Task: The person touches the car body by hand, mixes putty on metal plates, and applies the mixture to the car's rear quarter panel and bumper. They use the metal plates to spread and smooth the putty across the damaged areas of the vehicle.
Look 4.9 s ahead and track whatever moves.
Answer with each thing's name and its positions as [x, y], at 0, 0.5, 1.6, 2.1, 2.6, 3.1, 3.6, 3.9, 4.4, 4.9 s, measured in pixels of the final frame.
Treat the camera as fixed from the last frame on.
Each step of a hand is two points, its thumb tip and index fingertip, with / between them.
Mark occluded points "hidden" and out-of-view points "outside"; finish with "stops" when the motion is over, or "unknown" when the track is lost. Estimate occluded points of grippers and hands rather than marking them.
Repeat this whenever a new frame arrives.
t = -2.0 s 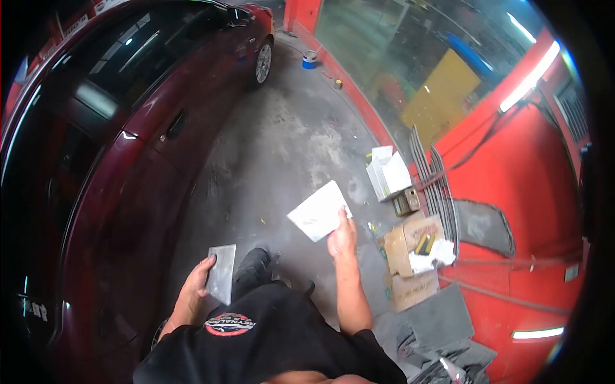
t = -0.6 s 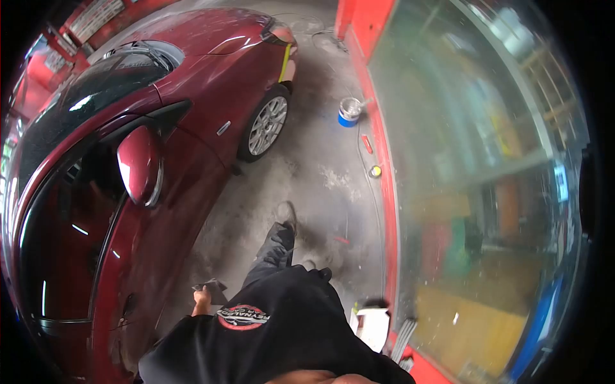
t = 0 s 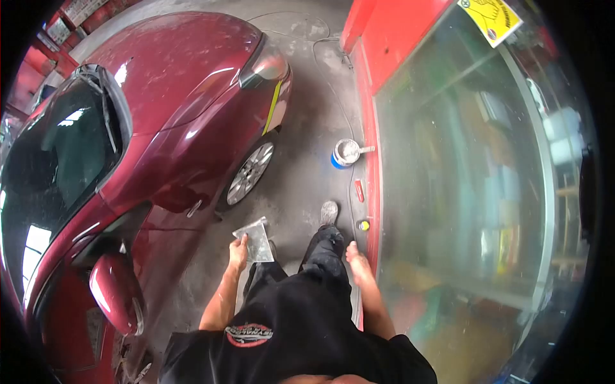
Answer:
metal putty plate: [256, 243] [297, 213] hidden [292, 167] [290, 152] [290, 155] [290, 156] [292, 157] [288, 161] [284, 167]
metal putty plate: hidden hidden hidden hidden [284, 138] [290, 128] [279, 128] [284, 132] [290, 148] [282, 150]
left hand: [245, 234]/[249, 240] [290, 206]/[289, 216] [296, 164]/[294, 165] [294, 167]/[290, 171] [282, 155]/[287, 154] [280, 157]/[284, 153] [284, 156]/[287, 153] [285, 158]/[289, 154] [282, 161]/[285, 159] [278, 165]/[281, 164]
right hand: [353, 242]/[345, 249] [319, 139]/[318, 143] [281, 106]/[288, 105] [289, 99]/[292, 98] [296, 137]/[292, 141] [291, 125]/[292, 122] [283, 127]/[282, 124] [287, 129]/[289, 130] [290, 96]/[293, 91] [284, 99]/[291, 100]

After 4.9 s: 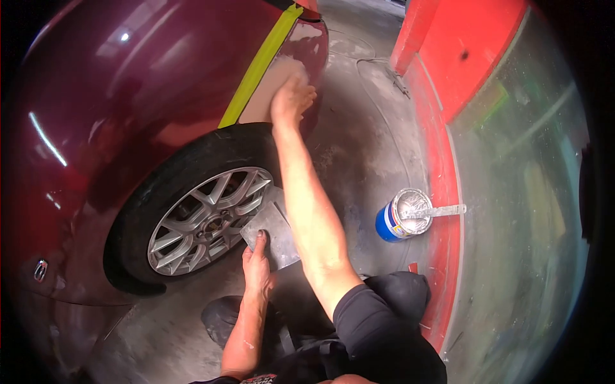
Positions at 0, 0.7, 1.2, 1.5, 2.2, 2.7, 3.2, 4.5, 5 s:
metal putty plate: [274, 238] [282, 239] [278, 257] [280, 260] [282, 262] [280, 269] [277, 255] [329, 239] [334, 234]
metal putty plate: [277, 200] [295, 211] [287, 227] [290, 231] [294, 230] [292, 237] [286, 220] [348, 243] [352, 238]
left hand: [261, 232]/[269, 231] [270, 235]/[276, 234] [268, 251]/[271, 254] [271, 254]/[274, 258] [273, 256]/[277, 258] [270, 264]/[273, 264] [265, 254]/[269, 249] [304, 198]/[310, 171] [288, 165]/[302, 132]
right hand: [297, 72]/[314, 89] [231, 144]/[230, 87] [269, 134]/[263, 93] [277, 142]/[283, 105] [267, 120]/[272, 69] [255, 149]/[261, 96] [313, 195]/[298, 219] [351, 234]/[344, 241] [354, 231]/[346, 236]

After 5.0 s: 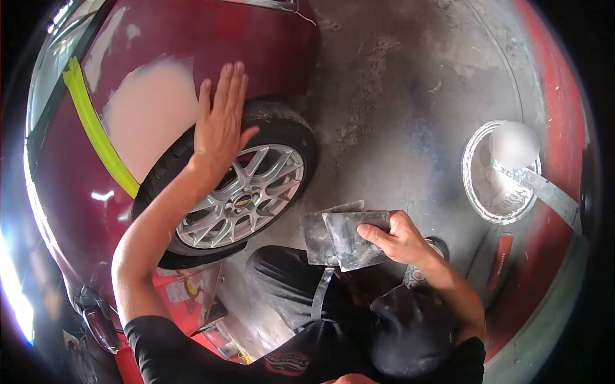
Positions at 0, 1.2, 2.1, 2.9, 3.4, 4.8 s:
metal putty plate: [318, 237] [307, 248] [293, 244] [264, 234] [258, 238] [287, 231]
metal putty plate: [359, 239] [342, 249] [331, 253] [137, 193] [137, 208] [272, 194]
left hand: [256, 128]/[244, 77] outside [191, 317]/[182, 287] [249, 234]/[266, 226] [245, 236]/[259, 230] [272, 230]/[287, 226]
right hand: [361, 230]/[357, 230] [339, 238]/[356, 251] [327, 243]/[329, 241] [113, 182]/[119, 172] [115, 192]/[122, 193] [156, 211]/[125, 173]

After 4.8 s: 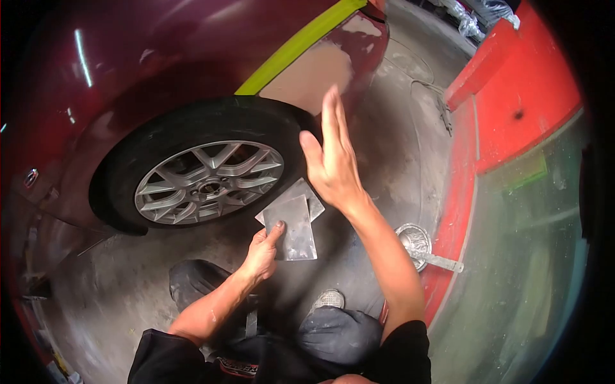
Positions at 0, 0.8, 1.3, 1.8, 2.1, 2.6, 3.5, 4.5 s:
metal putty plate: [291, 228] [287, 231] [286, 237] [285, 238] [282, 236] [291, 246] [325, 244] [406, 238]
metal putty plate: [302, 195] [274, 206] [265, 214] [267, 215] [268, 212] [297, 214] [349, 217] [406, 211]
long metal stirring stick: [435, 260] [435, 260] [435, 260] [435, 260] [435, 260] [435, 260] [433, 265] [470, 309]
left hand: [279, 222]/[289, 225] [279, 222]/[293, 229] [278, 223]/[290, 230] [277, 224]/[288, 230] [274, 226]/[285, 231] [277, 228]/[285, 231] [318, 233]/[323, 236] [410, 227]/[409, 232]
right hand: [306, 135]/[332, 94] [252, 131]/[266, 99] [243, 150]/[251, 110] [251, 147]/[255, 104] [257, 144]/[275, 98] [247, 180]/[254, 144] [439, 265]/[433, 267] [487, 339]/[485, 331]

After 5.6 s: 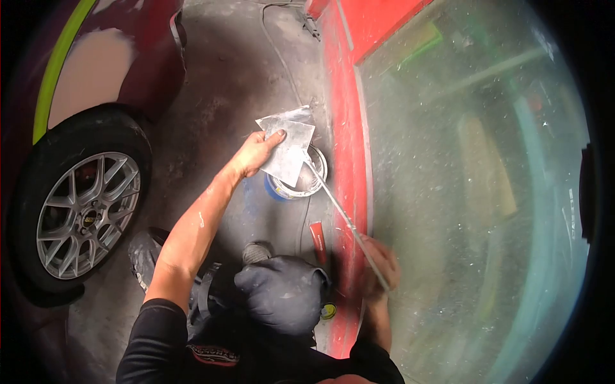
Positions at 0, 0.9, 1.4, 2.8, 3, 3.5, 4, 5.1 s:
metal putty plate: [286, 151] [254, 151] [291, 156] [241, 160] [223, 154] [182, 180] [184, 195] [177, 226]
metal putty plate: [293, 115] [247, 121] [291, 123] [221, 127] [202, 123] [194, 139] [203, 169] [162, 189]
long metal stirring stick: [344, 217] [337, 181] [378, 195] [335, 157] stops
red hardener tube: [318, 240] [318, 240] [318, 240] [318, 240] [318, 240] [316, 233] [301, 229] [233, 210]
left hand: [285, 133]/[290, 140] [247, 137]/[257, 143] [287, 140]/[293, 148] [226, 156]/[241, 165] [201, 150]/[210, 176] [167, 170]/[178, 174] [174, 185]/[192, 182] [162, 210]/[179, 213]
right hand: [363, 254]/[365, 245] [350, 182]/[343, 180] [418, 217]/[410, 210] [245, 204]/[253, 183] [266, 234]/[275, 238] [311, 241]/[321, 235] [295, 241]/[300, 235] [213, 202]/[211, 202]

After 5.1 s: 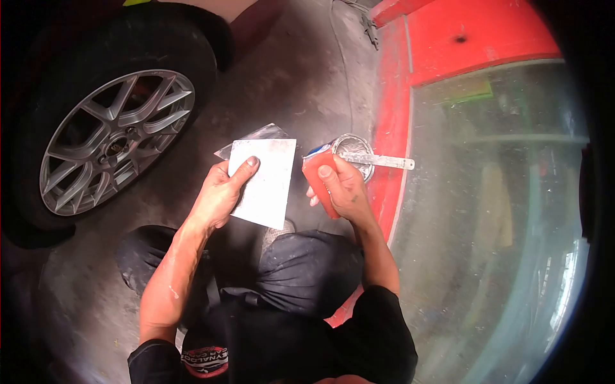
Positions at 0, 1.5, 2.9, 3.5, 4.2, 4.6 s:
metal putty plate: [262, 181] [274, 190] [283, 190] [284, 191] [272, 171] [286, 178]
metal putty plate: [258, 135] [270, 143] [282, 140] [284, 140] [274, 125] [294, 134]
red hardener tube: [321, 180] [324, 190] [331, 188] [332, 186] [337, 220] [347, 205]
left hand: [255, 159]/[265, 168] [272, 167]/[277, 176] [282, 171]/[286, 179] [282, 172]/[287, 178] [266, 159]/[273, 163] [283, 161]/[290, 168]
right hand: [322, 168]/[309, 167] [319, 185]/[310, 183] [324, 187]/[321, 191] [326, 186]/[322, 188] [336, 214]/[335, 217] [345, 194]/[339, 194]

